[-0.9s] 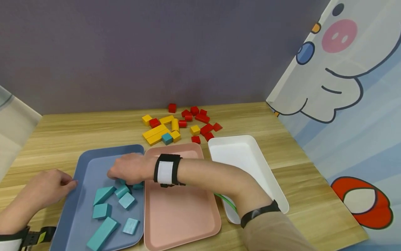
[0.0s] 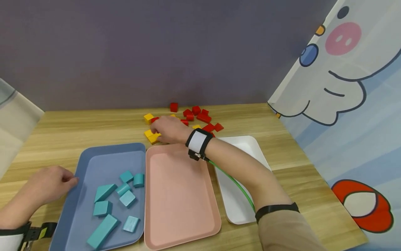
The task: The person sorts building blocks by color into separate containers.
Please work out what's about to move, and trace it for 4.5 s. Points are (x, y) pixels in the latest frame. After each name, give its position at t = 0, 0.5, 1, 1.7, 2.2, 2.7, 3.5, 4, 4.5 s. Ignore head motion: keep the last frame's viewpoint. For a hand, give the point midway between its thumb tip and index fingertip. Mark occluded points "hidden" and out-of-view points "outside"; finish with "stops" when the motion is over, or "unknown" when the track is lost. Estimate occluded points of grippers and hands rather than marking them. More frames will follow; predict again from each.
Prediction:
teal cube: (167, 138) (166, 137) (164, 137) (118, 161) (116, 171) (116, 172) (117, 172) (120, 169) (120, 169)
left hand: (72, 186) (70, 185) (72, 186) (73, 185) (72, 186) (74, 185) (76, 184) (75, 186) (73, 173)
right hand: (155, 138) (164, 139) (163, 139) (118, 163) (115, 170) (114, 172) (115, 175) (162, 168) (216, 171)

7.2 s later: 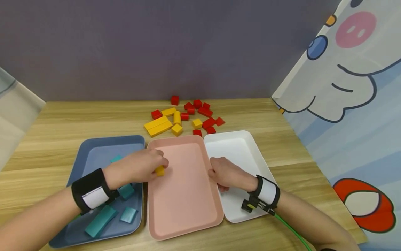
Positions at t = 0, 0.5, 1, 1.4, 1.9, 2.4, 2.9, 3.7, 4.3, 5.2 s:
long narrow yellow bar: (156, 123) (156, 123) (156, 123) (159, 122) (158, 124) (162, 123) (189, 166) (185, 180) stops
left hand: (162, 173) (165, 152) (151, 124) (153, 127) (152, 131) (153, 131) (181, 163) (185, 165) (157, 131) (157, 133)

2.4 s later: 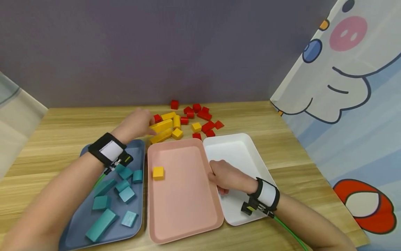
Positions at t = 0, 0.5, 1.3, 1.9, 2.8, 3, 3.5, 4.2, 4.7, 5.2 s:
long narrow yellow bar: (162, 126) (189, 166) (185, 180) stops
long yellow bar: (161, 135) (161, 135) (161, 135) (162, 135) (163, 133) (163, 130) (188, 148) (189, 173) stops
left hand: (153, 135) (181, 166) (185, 167) (157, 135) (157, 136) (158, 134) (184, 154) (186, 177) (190, 165) (172, 121)

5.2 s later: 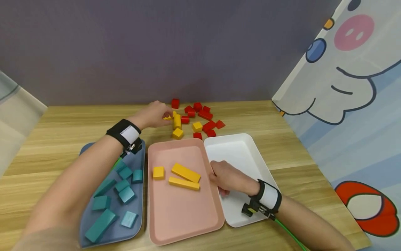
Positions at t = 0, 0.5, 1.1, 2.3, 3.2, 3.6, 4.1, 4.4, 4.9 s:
short flat yellow block: (169, 117) (170, 114) (171, 116) (189, 161) (189, 216) stops
left hand: (173, 121) (167, 115) (166, 119) (183, 163) (185, 212) (194, 180) (184, 135) (183, 136) (181, 134)

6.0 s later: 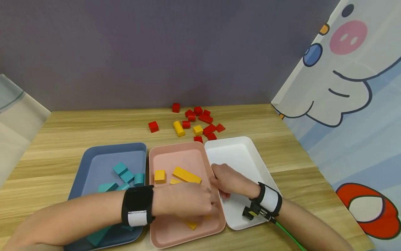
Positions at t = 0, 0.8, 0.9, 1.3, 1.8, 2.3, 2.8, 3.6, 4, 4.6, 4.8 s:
yellow cube: (199, 182) (207, 217) stops
yellow cylinder: (179, 128) (179, 128) (179, 128) (179, 128) (181, 129) (178, 134) (184, 145) (165, 212) (164, 213) (162, 209) (162, 209)
left hand: (209, 217) (210, 192) (205, 172) (184, 126) (182, 132) (175, 136) (184, 152) (161, 209) (165, 211) (189, 180) (192, 152)

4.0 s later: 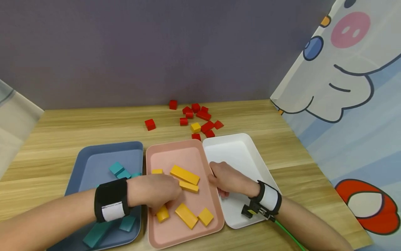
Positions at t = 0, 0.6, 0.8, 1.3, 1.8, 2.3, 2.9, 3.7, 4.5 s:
yellow cube: (195, 127) (195, 127) (195, 127) (195, 127) (197, 127) (193, 127) (191, 150) (190, 168) (186, 164)
left hand: (163, 211) (187, 180) (190, 151) (194, 125) (201, 129) (196, 128) (198, 157) (193, 172) (200, 194)

